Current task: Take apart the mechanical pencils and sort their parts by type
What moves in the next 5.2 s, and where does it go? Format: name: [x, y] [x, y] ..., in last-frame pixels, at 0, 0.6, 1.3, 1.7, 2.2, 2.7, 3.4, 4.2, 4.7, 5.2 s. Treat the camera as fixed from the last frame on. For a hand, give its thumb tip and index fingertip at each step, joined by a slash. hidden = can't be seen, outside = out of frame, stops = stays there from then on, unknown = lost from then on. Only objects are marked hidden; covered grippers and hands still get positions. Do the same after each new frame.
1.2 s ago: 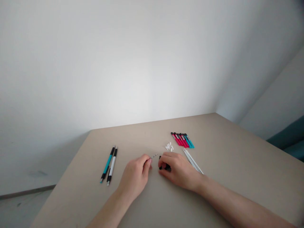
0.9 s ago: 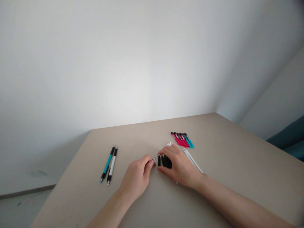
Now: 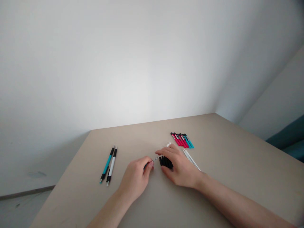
thin white refill: [155, 159] [158, 163] [157, 159] [157, 160] [158, 160] [158, 160] [158, 161] [163, 159] [161, 162] [204, 164]
small metal spring: [157, 158] [161, 161] [182, 161] stops
left hand: [152, 162]/[154, 170] [154, 165]/[156, 172] [152, 163]/[153, 172] [152, 163]/[153, 172] [153, 164]/[154, 173] [153, 164]/[154, 172] [154, 164]/[155, 173] [155, 164]/[156, 173] [157, 166]/[160, 174] [155, 167]/[159, 172]
right hand: [165, 167]/[156, 155] [164, 160]/[163, 164] [186, 155]/[184, 160] [183, 157]/[187, 161] [186, 156]/[184, 160] [187, 159]/[186, 162] [179, 157]/[178, 160] [171, 154]/[176, 162] [166, 159]/[166, 165] [197, 151]/[197, 154]

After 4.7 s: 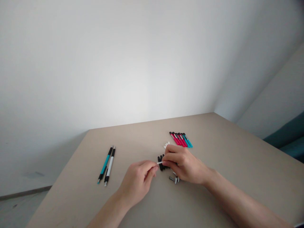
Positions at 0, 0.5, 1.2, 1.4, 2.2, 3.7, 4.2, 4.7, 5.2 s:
teal pen barrel: hidden hidden [151, 172] [152, 175] [155, 158] [160, 165] hidden hidden hidden
thin white refill: [160, 163] [202, 163] [197, 163] [195, 163] [195, 163] hidden hidden hidden hidden
small white clicker piece: hidden hidden hidden hidden hidden hidden [168, 146] [171, 141] [171, 145]
left hand: [155, 167]/[158, 174] [154, 167]/[158, 172] [156, 172]/[165, 170] [159, 175]/[169, 170] [148, 152]/[153, 159] [158, 164]/[156, 165] [155, 158]/[157, 161] [154, 158]/[158, 163] [156, 161]/[158, 163]
right hand: [165, 159]/[164, 165] [196, 150]/[196, 154] [168, 159]/[160, 156] [161, 172]/[150, 164] [157, 162]/[152, 158] [162, 167]/[160, 169] [168, 149]/[166, 147] [174, 141]/[172, 141] [175, 145]/[173, 145]

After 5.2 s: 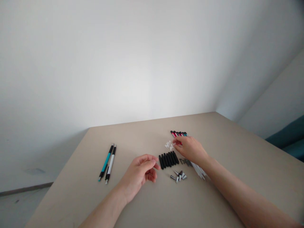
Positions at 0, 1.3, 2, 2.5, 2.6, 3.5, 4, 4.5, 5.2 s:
teal pen barrel: hidden [199, 138] [192, 138] stops
white pen barrel: [111, 164] [111, 164] [111, 164] [111, 164] [111, 164] [121, 155] [138, 182] [139, 150] [137, 153]
black pen grip: [114, 151] [114, 151] [114, 151] [114, 151] [114, 151] [122, 150] [155, 164] stops
silver cone tip: [115, 145] [115, 145] [115, 145] [115, 145] [115, 145] [124, 145] hidden hidden hidden
left hand: [157, 160]/[159, 161] [157, 161]/[159, 162] [157, 162]/[159, 163] [154, 162]/[156, 161] [146, 158]/[148, 157] [123, 155]/[124, 157] [153, 164]/[152, 174] [142, 153]/[147, 151] [146, 151]/[142, 162]
right hand: [176, 144]/[174, 144] [193, 133]/[192, 126] [193, 136]/[189, 132] [174, 140]/[169, 140] [167, 153]/[161, 155] [161, 177]/[155, 181] [161, 163]/[155, 162] [156, 160]/[159, 178] [157, 161]/[166, 176]

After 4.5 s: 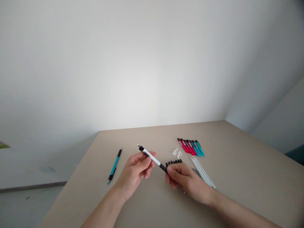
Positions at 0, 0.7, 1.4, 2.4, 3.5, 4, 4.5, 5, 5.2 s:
white pen barrel: [149, 155] [148, 158] [148, 156] [147, 154] stops
left hand: [152, 158]/[157, 157] [156, 157]/[152, 167] [162, 162]/[161, 167] [161, 159]/[157, 168] [156, 155]/[153, 165] [156, 156]/[153, 166] [157, 157]/[154, 166] stops
right hand: [165, 166]/[167, 186] [166, 167]/[174, 184] [164, 171]/[166, 185] [165, 170]/[170, 180] [176, 156]/[173, 160] [177, 173]/[175, 177] [184, 183]/[183, 186] [182, 183]/[178, 183] [180, 179]/[177, 180]

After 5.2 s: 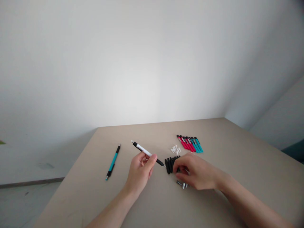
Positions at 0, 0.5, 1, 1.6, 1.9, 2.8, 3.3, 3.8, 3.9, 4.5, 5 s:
white pen barrel: [143, 150] [148, 155] [148, 155] [147, 153] [147, 154] [146, 153] [143, 150] [132, 148] [130, 148] [139, 153] [140, 153]
black pen grip: [160, 162] [163, 165] [164, 164] [165, 164] [163, 163] [165, 162] [167, 160] [168, 157] [170, 153] [167, 160] [177, 157]
small metal spring: hidden hidden hidden hidden hidden hidden hidden [161, 153] [164, 148] [161, 160] [160, 159]
left hand: [157, 154]/[154, 164] [161, 159]/[163, 164] [160, 157]/[161, 164] [159, 156]/[160, 163] [159, 156]/[161, 163] [158, 156]/[160, 160] [155, 153]/[157, 158] [146, 146]/[147, 157] [144, 146]/[145, 157] [149, 152]/[150, 156] [149, 153]/[151, 157]
right hand: [179, 176]/[175, 177] [166, 167]/[172, 178] [166, 167]/[170, 175] [165, 168]/[173, 174] [166, 166]/[169, 176] [166, 167]/[171, 173] [167, 164]/[172, 172] [171, 160]/[177, 172] [173, 156]/[176, 167] [170, 161]/[164, 158] [171, 155]/[171, 161]

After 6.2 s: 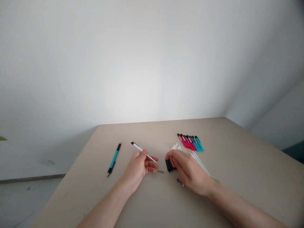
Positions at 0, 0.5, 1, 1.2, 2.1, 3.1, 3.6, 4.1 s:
white pen barrel: [139, 148] [133, 146] [134, 147] [134, 147] [134, 147] [144, 149] stops
black pen grip: hidden hidden [193, 151] [192, 155] hidden [164, 166] stops
small metal spring: [161, 172] [176, 165] [188, 160] [187, 162] [188, 165] hidden hidden hidden
left hand: [147, 150]/[150, 155] [141, 147]/[144, 152] [141, 147]/[143, 152] [142, 147]/[143, 152] [142, 147]/[143, 152] [154, 155]/[156, 159] [152, 153]/[154, 158] [154, 151]/[155, 161]
right hand: [173, 161]/[167, 161] [161, 179]/[164, 182] [191, 154]/[191, 158] [191, 159]/[191, 162] [191, 150]/[185, 154] [165, 174]/[158, 159] [166, 177]/[157, 159] [166, 176]/[163, 170]

